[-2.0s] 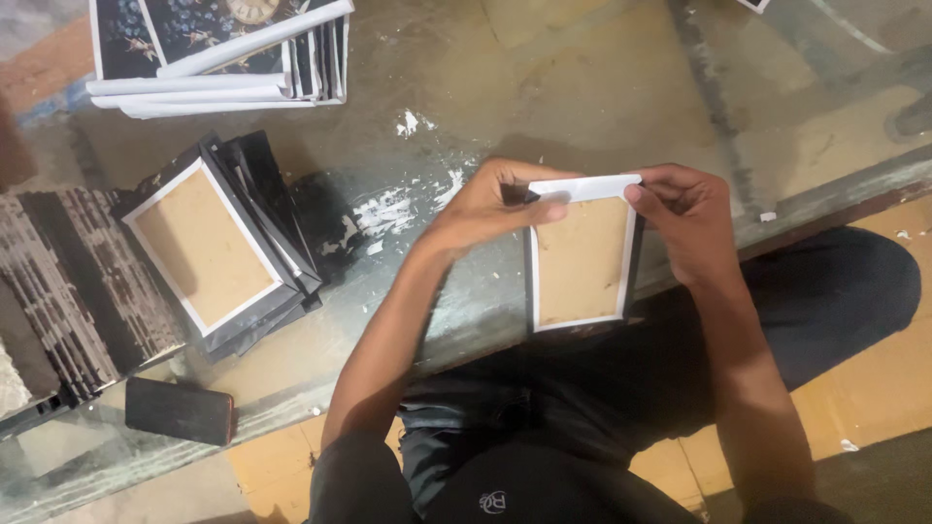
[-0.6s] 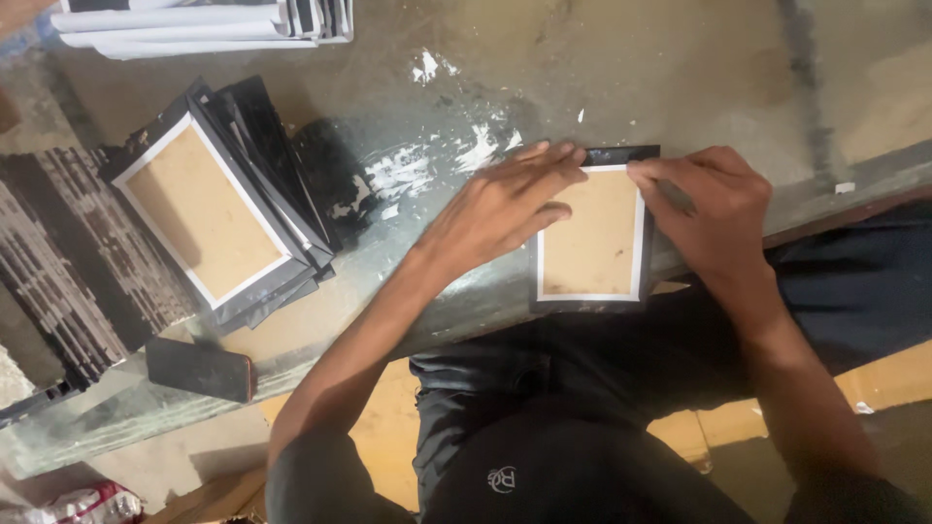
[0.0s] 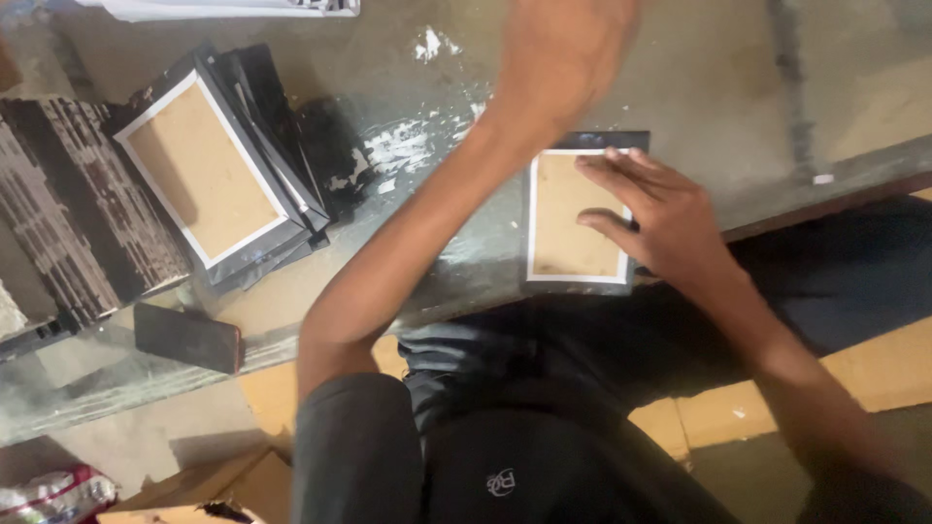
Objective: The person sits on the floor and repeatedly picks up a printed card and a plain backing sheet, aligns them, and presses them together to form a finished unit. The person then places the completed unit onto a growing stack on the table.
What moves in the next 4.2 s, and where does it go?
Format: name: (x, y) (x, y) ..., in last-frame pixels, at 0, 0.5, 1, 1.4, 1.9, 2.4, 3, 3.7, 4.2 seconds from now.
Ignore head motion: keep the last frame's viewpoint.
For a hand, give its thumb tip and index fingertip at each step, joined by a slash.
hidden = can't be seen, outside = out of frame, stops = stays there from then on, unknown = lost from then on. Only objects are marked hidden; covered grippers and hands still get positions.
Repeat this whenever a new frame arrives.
board wrapped in black clock-print paper: (582, 214) (568, 212) (579, 231) (578, 230) (560, 214) (550, 214) (215, 156) stops
board wrapped in black clock-print paper: hidden hidden hidden hidden hidden hidden outside (574, 153) (603, 253)
left hand: (614, 77)/(660, 24) (694, 96)/(765, 48) (596, 132)/(605, 48) (591, 111)/(585, 17) (715, 83)/(779, 36) (552, 182)/(530, 161) (291, 8)/outside (509, 145)/(499, 101) (578, 255)/(637, 176)
right hand: (578, 222)/(582, 163) (575, 217)/(709, 131) (564, 256)/(655, 139) (566, 246)/(627, 143) (558, 236)/(689, 133) (570, 277)/(638, 176) (603, 224)/(672, 134) (610, 210)/(598, 163) (632, 252)/(641, 236)

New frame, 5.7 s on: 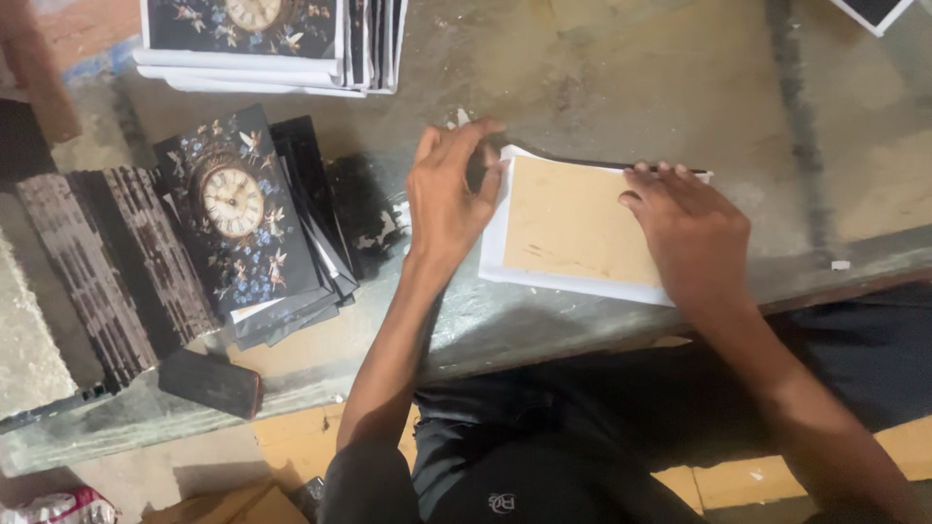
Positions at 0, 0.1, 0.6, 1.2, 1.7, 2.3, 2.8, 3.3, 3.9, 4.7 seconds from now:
board wrapped in black clock-print paper: (590, 226) (593, 226) (584, 220) (579, 223) (591, 229) (568, 242) (571, 264) (611, 197) (615, 197) (603, 207)
left hand: (497, 162)/(502, 116) (524, 181)/(518, 102) (522, 201)/(569, 164) (528, 204)/(556, 169) (604, 275)/(574, 169) (559, 182)/(522, 148) (511, 212)/(527, 111) (542, 174)/(606, 123) (475, 205)/(510, 151) (522, 179)/(551, 137)
right hand: (622, 200)/(634, 173) (626, 200)/(632, 179) (587, 210)/(583, 169) (573, 235)/(610, 160) (588, 253)/(675, 167) (573, 266)/(705, 170) (630, 296)/(628, 269) (639, 178)/(650, 136) (625, 215)/(694, 147) (587, 235)/(644, 165)

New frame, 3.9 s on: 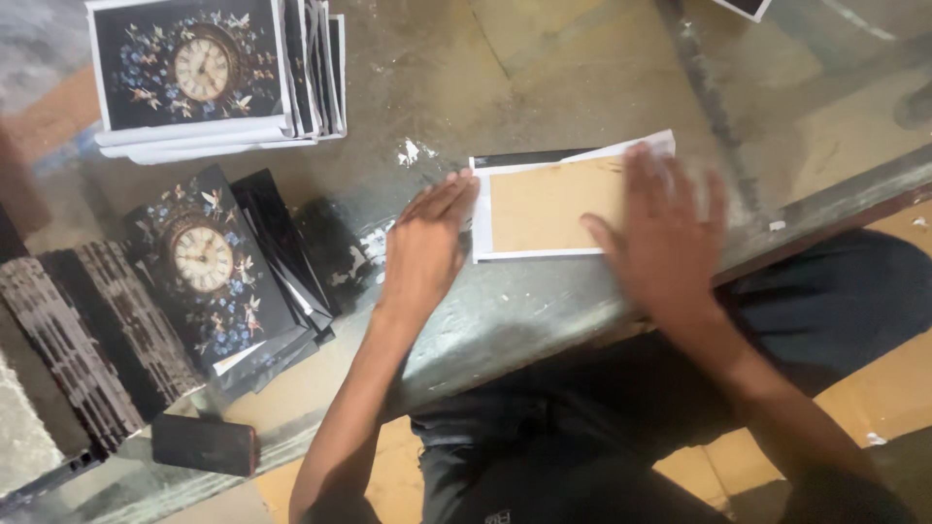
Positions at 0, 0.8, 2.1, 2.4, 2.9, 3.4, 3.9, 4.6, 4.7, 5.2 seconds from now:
board wrapped in black clock-print paper: (571, 204) (563, 215) (573, 266) (570, 270) (569, 270) (563, 275) (550, 288) (549, 291) (548, 293) (548, 280)
left hand: (448, 231)/(471, 178) (486, 201)/(505, 161) (512, 183)/(544, 195) (515, 185)/(535, 196) (520, 190)/(528, 187) (531, 196)/(531, 174) (530, 239)/(534, 167) (522, 244)/(546, 221) (529, 247)/(543, 223) (585, 130)/(592, 77)
right hand: (584, 219)/(630, 150) (554, 243)/(591, 172) (639, 182)/(618, 191) (628, 184)/(616, 195) (627, 183)/(618, 191) (606, 204)/(605, 187) (605, 222)/(597, 205) (561, 273)/(557, 219) (562, 274)/(556, 225) (564, 263)/(570, 231)

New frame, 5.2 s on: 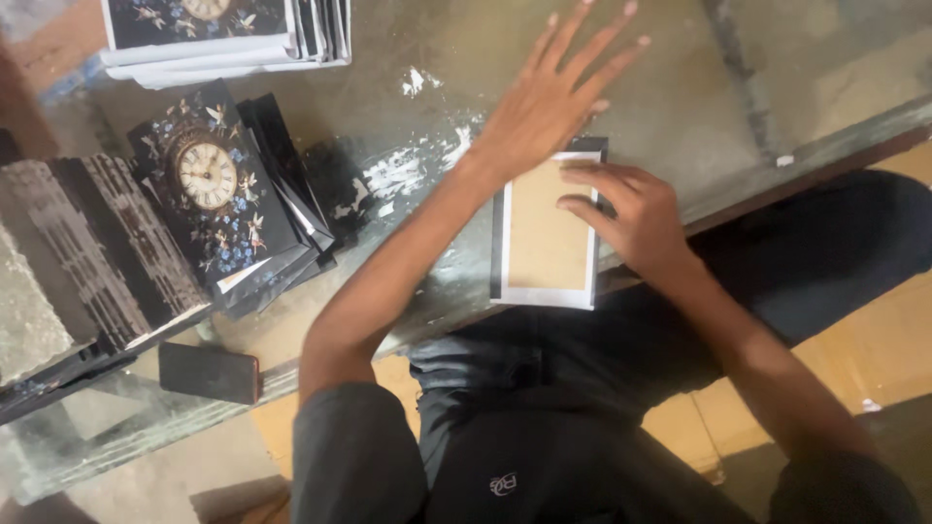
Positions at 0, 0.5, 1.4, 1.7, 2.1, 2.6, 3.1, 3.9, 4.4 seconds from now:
board wrapped in black clock-print paper: (548, 226) (544, 247) (557, 225) (622, 135) (588, 225) (577, 226) (583, 233) (553, 223) (554, 228)
left hand: (593, 72)/(602, 14) (645, 125)/(692, 101) (574, 150)/(540, 146) (529, 178)/(550, 133) (556, 161)/(576, 174) (533, 146)/(559, 172) (549, 172)/(555, 177) (509, 165)/(518, 137) (541, 189)/(550, 146)
right hand: (564, 207)/(571, 174) (563, 223)/(685, 136) (561, 253)/(643, 125) (650, 169)/(756, 90) (659, 164)/(634, 153) (658, 165)/(632, 178) (643, 174)/(633, 176) (586, 165)/(588, 153) (559, 229)/(556, 155)

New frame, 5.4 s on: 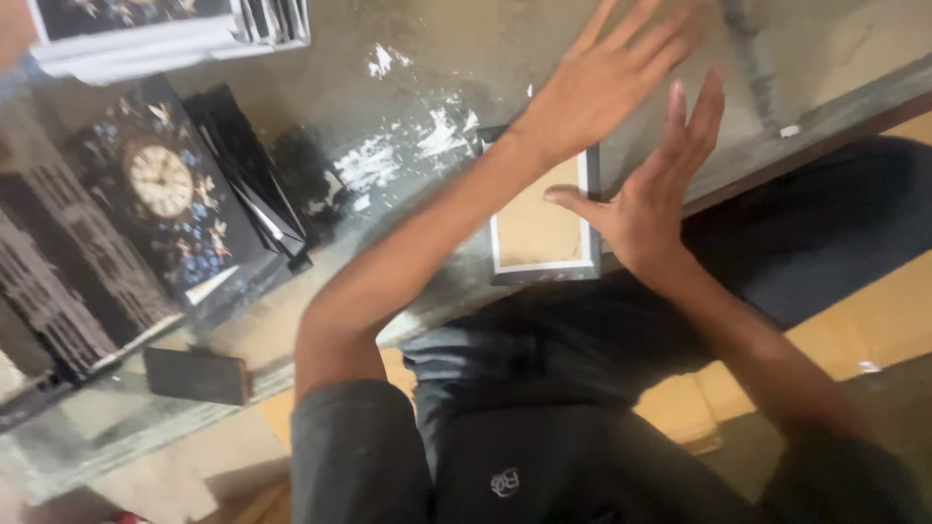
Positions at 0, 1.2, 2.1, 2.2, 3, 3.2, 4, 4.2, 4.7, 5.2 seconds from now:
board wrapped in black clock-print paper: (540, 207) (209, 204) (175, 187) stops
board wrapped in black clock-print paper: (134, 10) (134, 10) outside outside (411, 82) (486, 33) (550, 81) (567, 77) (549, 75) (491, 53)
board wrapped in black clock-print paper: hidden hidden hidden hidden hidden hidden hidden hidden (665, 67) (625, 84)
left hand: (646, 63)/(676, 22) (230, 244)/(158, 219) (221, 1)/outside outside (502, 100)/(492, 79) (553, 120)/(551, 41) (630, 127)/(668, 44) (655, 130)/(648, 38) (641, 120)/(629, 110) (559, 146)/(549, 128)
right hand: (554, 200)/(677, 104) (603, 183)/(652, 119) (586, 192)/(607, 142) (586, 193)/(608, 144) (508, 222)/(561, 54) (555, 100)/(570, 38) (683, 76)/(663, 54) (679, 81)/(675, 80) (670, 87)/(670, 94) (726, 57)/(710, 62)

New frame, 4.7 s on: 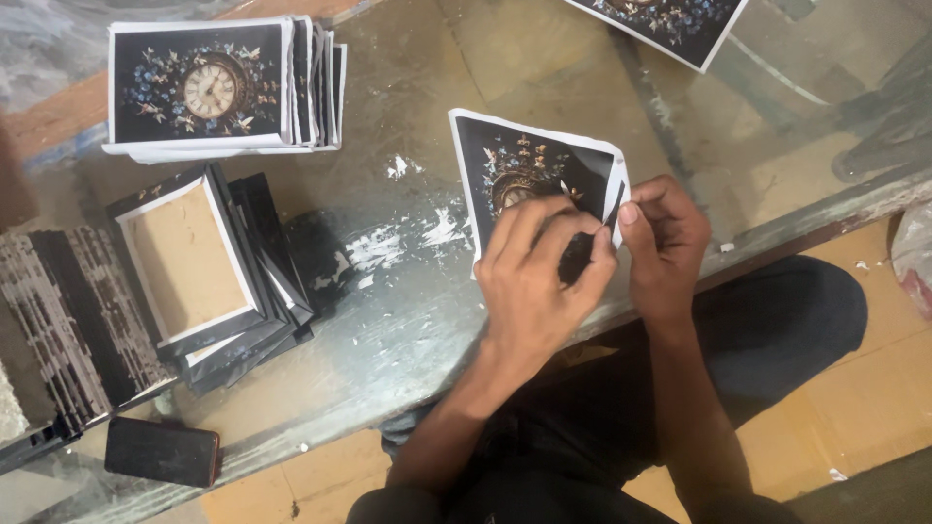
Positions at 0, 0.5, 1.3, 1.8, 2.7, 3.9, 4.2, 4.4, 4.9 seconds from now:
board wrapped in black clock-print paper: (530, 196) (486, 185) (232, 387) (445, 376) (511, 261) (513, 262) (518, 268) (526, 276) (533, 272)
board wrapped in black clock-print paper: (617, 196) (588, 205) (221, 123) stops
left hand: (602, 232)/(592, 225) (538, 249)/(530, 235) (196, 431)/(217, 384) (404, 344)/(342, 265) (452, 247)/(437, 233) (486, 253)/(507, 222) (475, 249)/(469, 236) (458, 258)/(433, 231) (484, 260)/(446, 214)
right hand: (624, 206)/(625, 210) (665, 186)/(654, 188) (408, 112)/(380, 124) (564, 314)/(551, 289) (559, 223)/(553, 195) (528, 270)/(530, 210) (548, 270)/(596, 196) (547, 275)/(606, 198) (525, 300)/(594, 194)

